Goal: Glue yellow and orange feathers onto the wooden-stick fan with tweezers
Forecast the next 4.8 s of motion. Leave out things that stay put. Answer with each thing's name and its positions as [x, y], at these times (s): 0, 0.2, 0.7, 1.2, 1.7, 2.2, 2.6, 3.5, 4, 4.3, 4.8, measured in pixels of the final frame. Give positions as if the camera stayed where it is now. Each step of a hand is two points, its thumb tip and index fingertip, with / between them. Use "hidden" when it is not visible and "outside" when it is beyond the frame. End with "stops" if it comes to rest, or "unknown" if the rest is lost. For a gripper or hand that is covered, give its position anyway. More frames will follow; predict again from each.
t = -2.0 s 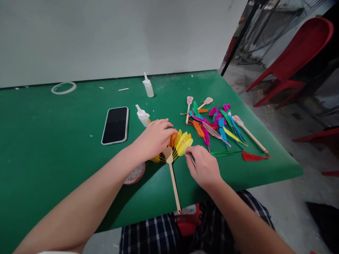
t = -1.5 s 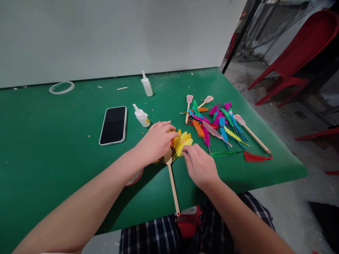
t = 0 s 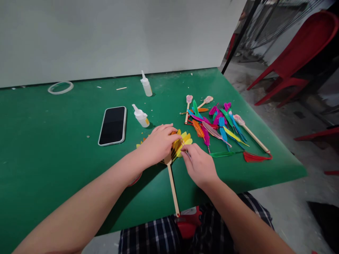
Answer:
pink tweezers: [188, 153] [187, 153] [188, 154] [188, 153] [188, 153] [188, 154] [188, 154] [189, 155] [197, 154] [199, 152] [201, 152]
right hand: [183, 152]/[182, 152] [184, 151]/[182, 152] [184, 151]/[182, 152] [184, 152]/[182, 152] [184, 151]/[182, 152] [185, 152]/[182, 152] [184, 152]/[182, 152] [184, 153]/[182, 153] [194, 155]/[189, 155] [197, 153]/[192, 153] [198, 152]/[193, 151]

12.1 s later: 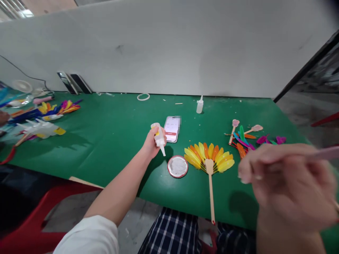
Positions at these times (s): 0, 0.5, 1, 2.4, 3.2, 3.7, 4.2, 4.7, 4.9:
pink tweezers: hidden [198, 156] [196, 160] [189, 164] [187, 167] [185, 172] stops
glue bottle with yellow label: [159, 138] [158, 137] [159, 137] [152, 132] stops
left hand: [160, 125]/[163, 136] [160, 129]/[161, 136] [155, 123]/[162, 132] [140, 121]/[156, 130] [146, 120]/[156, 130] [148, 121]/[156, 131] stops

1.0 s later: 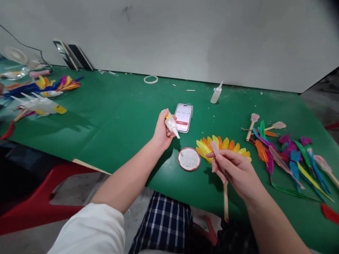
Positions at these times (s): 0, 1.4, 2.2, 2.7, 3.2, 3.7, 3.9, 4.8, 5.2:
pink tweezers: [217, 155] [204, 158] [202, 161] [200, 165] [199, 166] [198, 166] [198, 166] [203, 160] [210, 156]
glue bottle with yellow label: [171, 124] [166, 118] [167, 119] [167, 119] [167, 119] [167, 119] [167, 119] [173, 122] [182, 139]
left hand: [169, 108]/[175, 120] [153, 103]/[169, 116] [160, 103]/[170, 116] [162, 104]/[170, 117] [162, 104]/[171, 117] [163, 104]/[170, 117] [163, 104]/[171, 117] [170, 107]/[179, 120] [191, 124]/[191, 141]
right hand: [215, 154]/[207, 157] [197, 158]/[194, 154] [196, 161]/[192, 160] [194, 165]/[190, 166] [193, 166]/[188, 167] [193, 166]/[188, 166] [193, 166]/[188, 167] [197, 161]/[195, 160] [203, 157]/[202, 155]

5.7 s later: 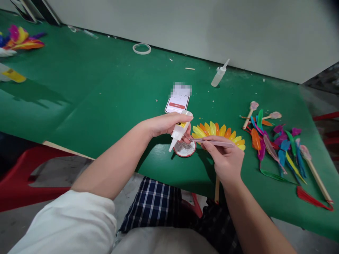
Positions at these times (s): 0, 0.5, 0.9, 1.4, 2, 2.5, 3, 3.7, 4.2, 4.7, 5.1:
pink tweezers: [213, 143] [222, 139] [225, 138] [223, 138] [238, 137] [248, 130] [281, 125] [324, 134] [337, 137] stops
glue bottle with yellow label: [181, 129] [180, 134] [179, 134] [178, 136] [175, 137] [181, 118] [198, 103] [268, 43] [262, 55] [264, 56] [264, 59]
left hand: [195, 118]/[190, 132] [196, 123]/[189, 135] [193, 122]/[187, 137] [193, 127]/[185, 142] [190, 129]/[182, 144] [187, 101]/[187, 122] unknown
right hand: [204, 142]/[203, 140] [218, 138]/[218, 136] [220, 137]/[219, 135] [221, 137]/[219, 135] [236, 136]/[233, 134] [247, 128]/[243, 128] [279, 122]/[275, 123] [314, 130]/[318, 125] [319, 135]/[333, 130] [318, 133]/[332, 130] [317, 133]/[330, 130]

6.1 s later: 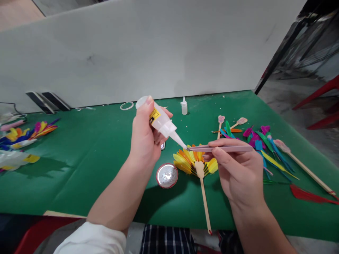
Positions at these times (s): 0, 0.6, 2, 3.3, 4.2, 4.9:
pink tweezers: [220, 149] [220, 149] [228, 144] [219, 151] [218, 151] [221, 150]
left hand: [143, 91]/[170, 117] [146, 94]/[170, 117] [168, 111]/[162, 120] [137, 92]/[169, 118] [143, 94]/[170, 120] [156, 99]/[172, 119]
right hand: [213, 148]/[214, 146] [213, 148]/[214, 145] [221, 142]/[223, 139] [212, 150]/[212, 147] [212, 151]/[212, 147] [216, 149]/[216, 145]

